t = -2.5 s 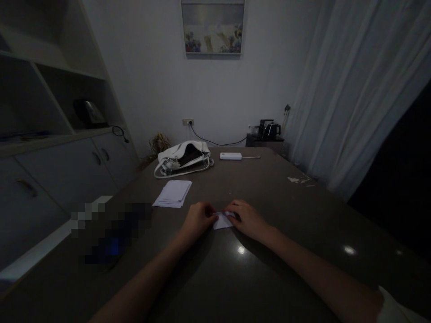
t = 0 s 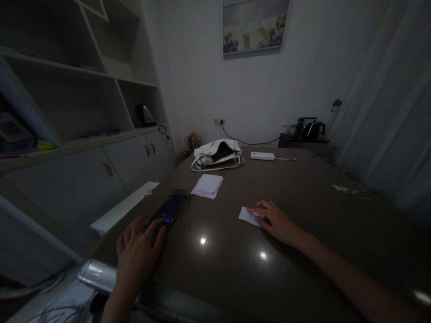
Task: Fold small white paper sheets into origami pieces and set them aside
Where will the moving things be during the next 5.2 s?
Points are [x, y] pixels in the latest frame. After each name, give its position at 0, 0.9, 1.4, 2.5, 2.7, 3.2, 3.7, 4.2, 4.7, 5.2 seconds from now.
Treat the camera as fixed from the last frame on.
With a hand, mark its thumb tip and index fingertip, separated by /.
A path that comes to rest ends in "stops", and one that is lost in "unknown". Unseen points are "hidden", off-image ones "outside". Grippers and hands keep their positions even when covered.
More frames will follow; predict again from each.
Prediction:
left hand: [161, 228]/[162, 220] [165, 229]/[156, 216] [166, 213]/[166, 205] unknown

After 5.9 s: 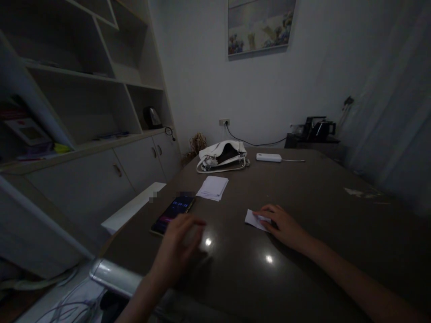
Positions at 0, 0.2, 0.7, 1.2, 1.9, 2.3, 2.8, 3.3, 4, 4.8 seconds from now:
left hand: [199, 231]/[203, 227] [256, 242]/[258, 226] [254, 220]/[249, 214] [253, 216]/[253, 213] [257, 220]/[259, 221] [256, 220]/[260, 223] [255, 220]/[260, 222] [255, 221]/[260, 223] [253, 217]/[257, 215] [258, 212]/[259, 210]
right hand: [263, 222]/[252, 212] [263, 222]/[253, 213] [266, 219]/[260, 214] [265, 219]/[258, 215] [264, 219]/[260, 215] [265, 219]/[260, 216] [265, 219]/[258, 215] [265, 219]/[258, 216] [261, 218]/[260, 217] [261, 218]/[263, 213]

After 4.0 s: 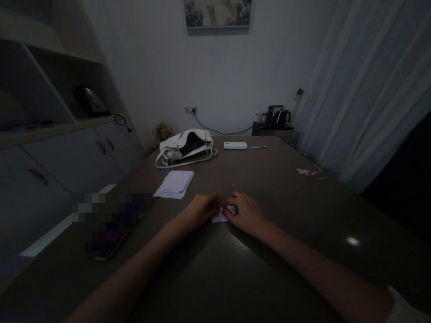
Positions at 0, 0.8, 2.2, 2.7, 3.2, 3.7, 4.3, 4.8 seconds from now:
left hand: [218, 211]/[222, 208] [223, 204]/[223, 203] [221, 216]/[224, 218] [223, 219]/[226, 215] [223, 219]/[226, 216] [224, 220]/[224, 213] [225, 219]/[227, 215] [225, 222]/[225, 222]
right hand: [225, 210]/[225, 209] [226, 210]/[228, 205] [232, 211]/[235, 205] [231, 212]/[231, 211] [232, 211]/[229, 205] [230, 216]/[230, 213] [231, 216]/[230, 214] [232, 219]/[230, 217]

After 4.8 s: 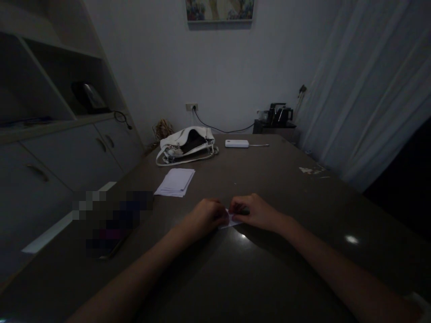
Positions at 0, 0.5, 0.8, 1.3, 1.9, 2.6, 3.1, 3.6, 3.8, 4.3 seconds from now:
left hand: [227, 221]/[226, 221] [225, 220]/[226, 222] [226, 221]/[227, 222] [226, 221]/[228, 222] [225, 220]/[230, 223] [223, 220]/[229, 224] [222, 220]/[229, 225] [223, 220]/[229, 222] [226, 222]/[223, 215] [225, 223]/[229, 212]

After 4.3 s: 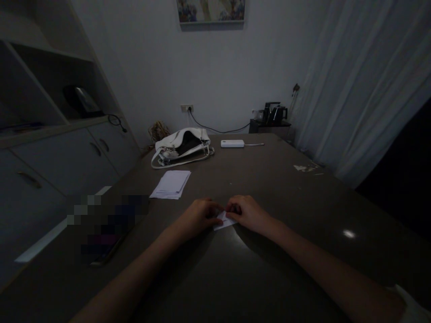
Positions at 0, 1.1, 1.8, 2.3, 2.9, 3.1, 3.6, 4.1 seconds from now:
left hand: [221, 223]/[224, 212] [222, 221]/[222, 218] [221, 219]/[225, 222] [221, 219]/[222, 222] [221, 219]/[225, 220] [219, 221]/[224, 221] [217, 223]/[218, 227] [220, 223]/[221, 227]
right hand: [228, 215]/[227, 213] [229, 214]/[229, 215] [229, 209]/[227, 211] [226, 211]/[228, 211] [237, 222]/[239, 223] [234, 220]/[229, 219] [230, 221]/[223, 223] [230, 221]/[221, 221]

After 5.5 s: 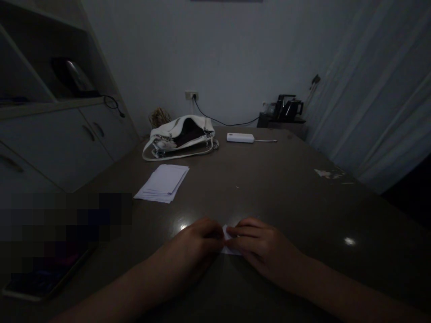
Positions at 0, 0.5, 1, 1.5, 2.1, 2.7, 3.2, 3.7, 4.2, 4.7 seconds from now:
left hand: [216, 250]/[230, 254] [217, 244]/[231, 247] [224, 223]/[223, 226] [225, 223]/[221, 223] [224, 234]/[222, 227] [225, 222]/[226, 225] [225, 224]/[225, 224] [224, 228]/[219, 229] [214, 239]/[208, 241] [224, 257]/[225, 240]
right hand: [238, 247]/[219, 245] [238, 247]/[219, 248] [239, 247]/[223, 250] [240, 247]/[225, 252] [240, 246]/[224, 251] [240, 247]/[223, 250] [240, 247]/[222, 249] [239, 246]/[223, 249] stops

